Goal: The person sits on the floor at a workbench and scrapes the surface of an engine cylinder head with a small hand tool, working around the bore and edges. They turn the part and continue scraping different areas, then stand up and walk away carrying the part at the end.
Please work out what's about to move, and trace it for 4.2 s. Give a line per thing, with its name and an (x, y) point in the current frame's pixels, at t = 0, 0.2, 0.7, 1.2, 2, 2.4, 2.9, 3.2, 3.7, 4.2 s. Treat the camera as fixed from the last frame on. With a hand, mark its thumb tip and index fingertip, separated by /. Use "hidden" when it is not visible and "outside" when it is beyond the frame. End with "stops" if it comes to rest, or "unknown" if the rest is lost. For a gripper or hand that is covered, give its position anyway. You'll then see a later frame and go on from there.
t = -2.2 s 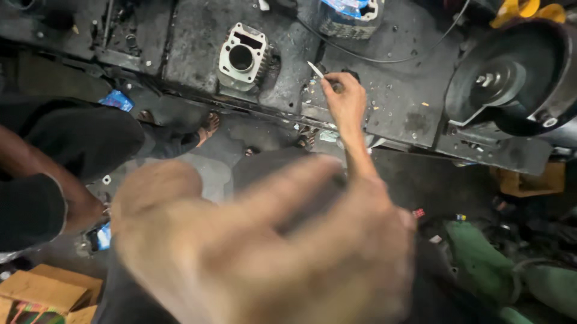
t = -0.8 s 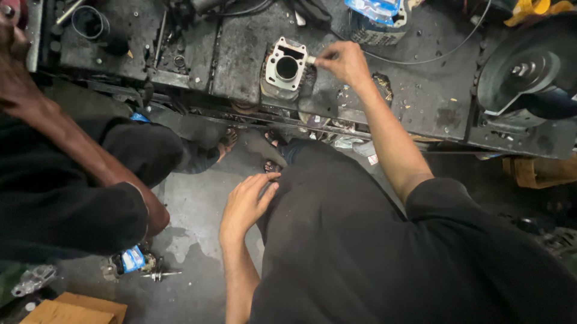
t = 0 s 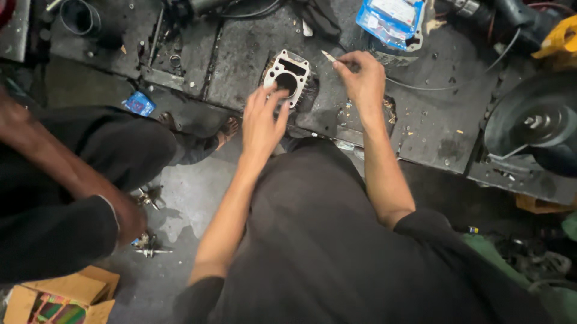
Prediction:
silver engine cylinder block: (287, 82) (286, 78) (284, 83) (286, 92) (276, 89) (276, 92) (276, 97) (276, 98) (279, 101) (279, 101)
small metal scraper blade: (332, 59) (336, 66) (342, 86) (337, 84) (300, 112) (304, 106) (302, 117) (306, 103) (306, 111) (321, 88)
left hand: (288, 106)/(285, 95) (300, 85)/(296, 77) (299, 85)/(293, 79) (300, 120)/(265, 85) (294, 122)/(270, 77) (291, 127)/(273, 86) (288, 134)/(274, 94) (289, 133)/(275, 103) (292, 137)/(278, 104) (293, 137)/(279, 105)
right hand: (335, 65)/(341, 59) (341, 74)/(346, 69) (347, 93)/(352, 88) (341, 90)/(345, 83) (303, 114)/(304, 107) (303, 108)/(304, 102) (304, 123)/(305, 116) (306, 110)/(308, 104) (309, 114)/(310, 105) (324, 91)/(328, 86)

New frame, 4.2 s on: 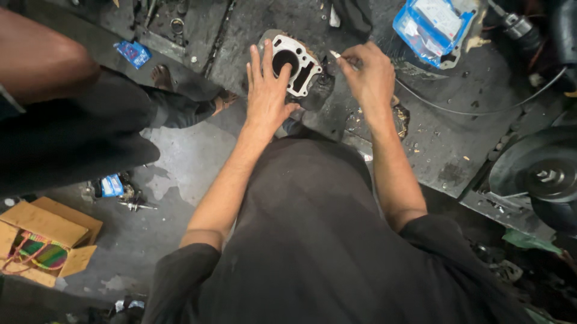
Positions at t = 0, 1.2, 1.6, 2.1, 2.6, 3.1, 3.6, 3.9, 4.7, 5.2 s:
silver engine cylinder block: (289, 64) (280, 56) (281, 59) (279, 55) (281, 62) (286, 65) (286, 65) (287, 66) (291, 68) (289, 71)
small metal scraper blade: (338, 57) (328, 76) (336, 77) (335, 71) (335, 77) (321, 74) hidden hidden hidden (313, 87)
left hand: (296, 107)/(288, 68) (305, 79)/(299, 59) (294, 83)/(291, 77) (303, 77)/(295, 58) (296, 100)/(291, 90) (300, 104)/(281, 64) (289, 97)/(283, 68) (293, 102)/(284, 72) (300, 104)/(288, 73) (299, 104)/(288, 78)
right hand: (340, 62)/(346, 57) (333, 83)/(338, 76) (340, 84)/(344, 78) (339, 78)/(344, 71) (341, 83)/(345, 77) (316, 86)/(320, 80) (317, 84)/(319, 79) (318, 75)/(319, 67) (335, 84)/(338, 74) (316, 89)/(320, 83)

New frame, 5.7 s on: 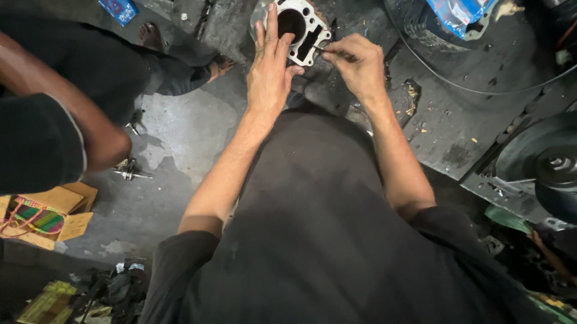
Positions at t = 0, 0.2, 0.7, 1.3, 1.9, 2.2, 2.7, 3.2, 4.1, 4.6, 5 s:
silver engine cylinder block: (294, 27) (293, 28) (294, 30) (294, 34) (295, 34) (294, 32) (291, 29) (300, 49) (304, 54) stops
small metal scraper blade: (323, 50) (328, 45) (328, 49) (329, 47) (332, 47) (330, 48) (334, 28) (328, 71) (319, 78) (314, 77) (318, 80)
left hand: (300, 69)/(290, 37) (298, 73)/(290, 40) (297, 74)/(293, 43) (298, 75)/(293, 46) (299, 77)/(292, 46) (297, 78)/(292, 46) (317, 69)/(289, 28) (274, 92)/(295, 50) (295, 99)/(299, 54) stops
right hand: (320, 62)/(323, 54) (327, 54)/(327, 47) (330, 48)/(336, 38) (332, 47)/(339, 38) (335, 39)/(344, 30) (333, 42)/(341, 34) (338, 27)/(347, 18) (334, 78)/(337, 68) (323, 83)/(319, 71) (324, 77)/(321, 66) (327, 79)/(325, 68)

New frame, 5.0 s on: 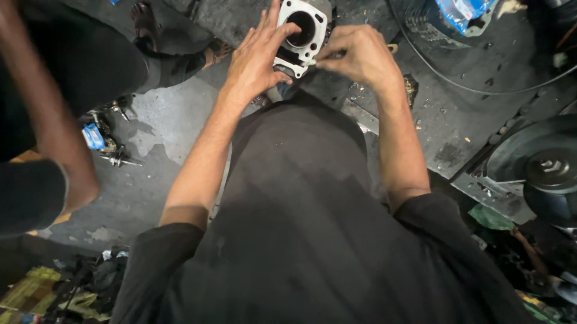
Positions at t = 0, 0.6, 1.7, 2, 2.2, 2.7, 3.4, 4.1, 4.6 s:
silver engine cylinder block: (300, 34) (298, 35) (289, 26) (292, 26) (293, 25) (299, 26) (298, 21) (286, 21) (291, 28)
small metal scraper blade: (314, 62) (315, 66) (322, 20) (324, 24) (326, 7) (317, 50) (325, 39) (363, 32) (363, 37)
left hand: (289, 84)/(294, 32) (286, 86)/(294, 33) (291, 85)/(286, 18) (307, 72)/(285, 13) (308, 70)/(300, 25) (264, 59)/(295, 32) (298, 61)/(297, 41) (309, 41)/(315, 9) (280, 72)/(278, 39)
right hand: (324, 62)/(322, 50) (326, 63)/(326, 52) (327, 38)/(328, 24) (331, 32)/(333, 19) (331, 18)/(335, 6) (322, 55)/(322, 46) (335, 38)/(338, 25) (355, 32)/(363, 23) (356, 40)/(364, 31)

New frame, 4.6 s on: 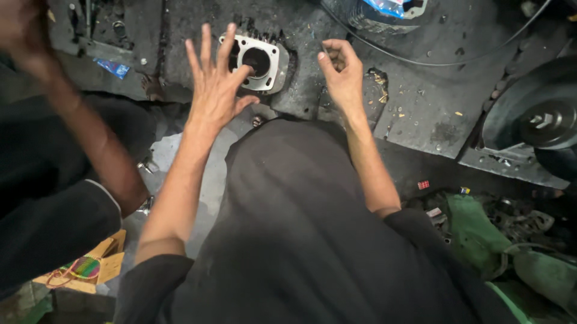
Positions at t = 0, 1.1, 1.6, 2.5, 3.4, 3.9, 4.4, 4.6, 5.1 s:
silver engine cylinder block: (255, 63) (256, 61) (255, 57) (248, 67) (255, 69) (247, 65) (255, 74) (259, 73) (265, 72)
small metal scraper blade: (325, 50) (274, 69) (285, 83) (293, 59) (333, 23) (294, 82) (281, 100) (286, 81) (294, 74)
left hand: (257, 103)/(246, 76) (246, 29)/(256, 12) (256, 59)/(270, 32) (241, 65)/(226, 23) (249, 70)/(222, 40) (251, 57)/(226, 20) (265, 93)/(210, 61) (269, 99)/(215, 48) (262, 103)/(238, 34)
right hand: (319, 54)/(324, 44) (282, 76)/(279, 67) (291, 83)/(291, 78) (289, 65)/(291, 54) (328, 38)/(328, 24) (303, 88)/(303, 73) (286, 99)/(287, 91) (290, 87)/(290, 79) (294, 85)/(297, 80)

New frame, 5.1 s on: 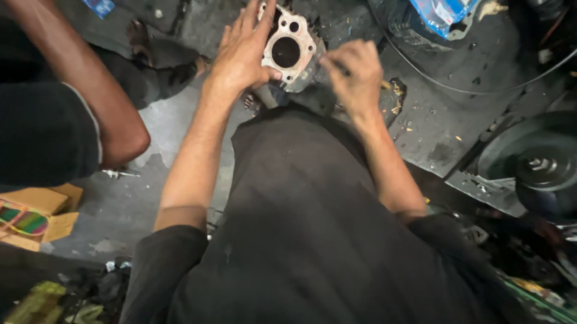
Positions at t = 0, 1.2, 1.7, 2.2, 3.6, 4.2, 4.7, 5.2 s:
small metal scraper blade: (320, 59) (311, 71) (318, 48) (318, 60) (319, 48) (317, 44) (317, 56) (304, 70)
left hand: (276, 82)/outside (276, 73)/outside (277, 72)/outside (278, 76)/outside (276, 72)/outside (267, 64)/outside stops
right hand: (317, 70)/(323, 66) (314, 71)/(318, 67) (318, 66)/(319, 61) (317, 70)/(319, 64) (317, 67)/(317, 60) (315, 60)/(320, 57) (311, 65)/(316, 59) (311, 67)/(313, 58)

